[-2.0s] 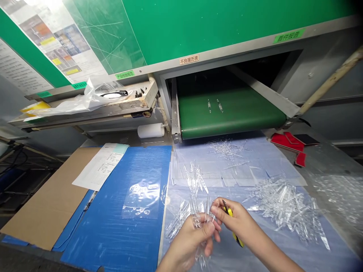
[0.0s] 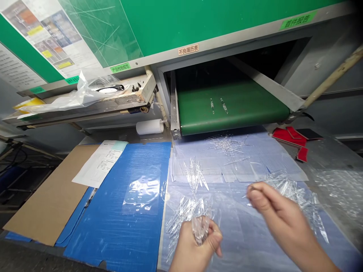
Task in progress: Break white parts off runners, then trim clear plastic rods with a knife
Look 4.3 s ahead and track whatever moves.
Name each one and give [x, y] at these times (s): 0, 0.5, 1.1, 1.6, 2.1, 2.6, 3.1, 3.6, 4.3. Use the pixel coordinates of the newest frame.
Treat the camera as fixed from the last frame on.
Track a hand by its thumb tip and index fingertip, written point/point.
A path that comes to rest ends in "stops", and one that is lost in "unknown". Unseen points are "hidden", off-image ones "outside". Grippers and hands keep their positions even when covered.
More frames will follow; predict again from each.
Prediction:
yellow utility knife: [235, 217] [233, 209] [239, 218] [240, 217] [242, 216] [235, 218] [236, 219] [233, 212] [229, 203]
bunch of clear plastic rods: [200, 227] [180, 217] [205, 224] [204, 224] [197, 211] [197, 213] [200, 215] [206, 226] [198, 219]
left hand: [225, 231]/[222, 243] [183, 216]/[185, 217] [216, 215]/[223, 223] [215, 213]/[221, 221] [212, 200]/[214, 205] [216, 207]/[215, 216] [218, 212]/[214, 230] [223, 222]/[218, 240] [214, 215]/[214, 214]
right hand: [241, 195]/[244, 205] [220, 204]/[223, 210] [215, 200]/[226, 210] [220, 196]/[222, 203] [212, 250]/[208, 235] [219, 214]/[220, 229] [219, 213]/[223, 227] [247, 195]/[243, 205] [211, 203]/[211, 191]

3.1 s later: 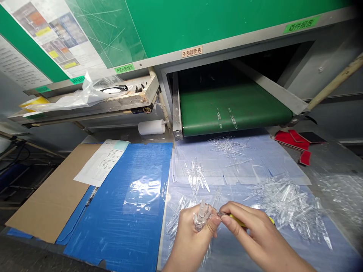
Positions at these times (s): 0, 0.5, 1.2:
yellow utility knife: [239, 221] [235, 214] [232, 205]
bunch of clear plastic rods: [202, 216] [208, 228] [200, 220]
left hand: [220, 213]/[216, 232] [225, 224]/[220, 242] [216, 216]/[216, 216]
right hand: [222, 215]/[225, 229] [250, 197]/[245, 207] [213, 204]/[213, 193]

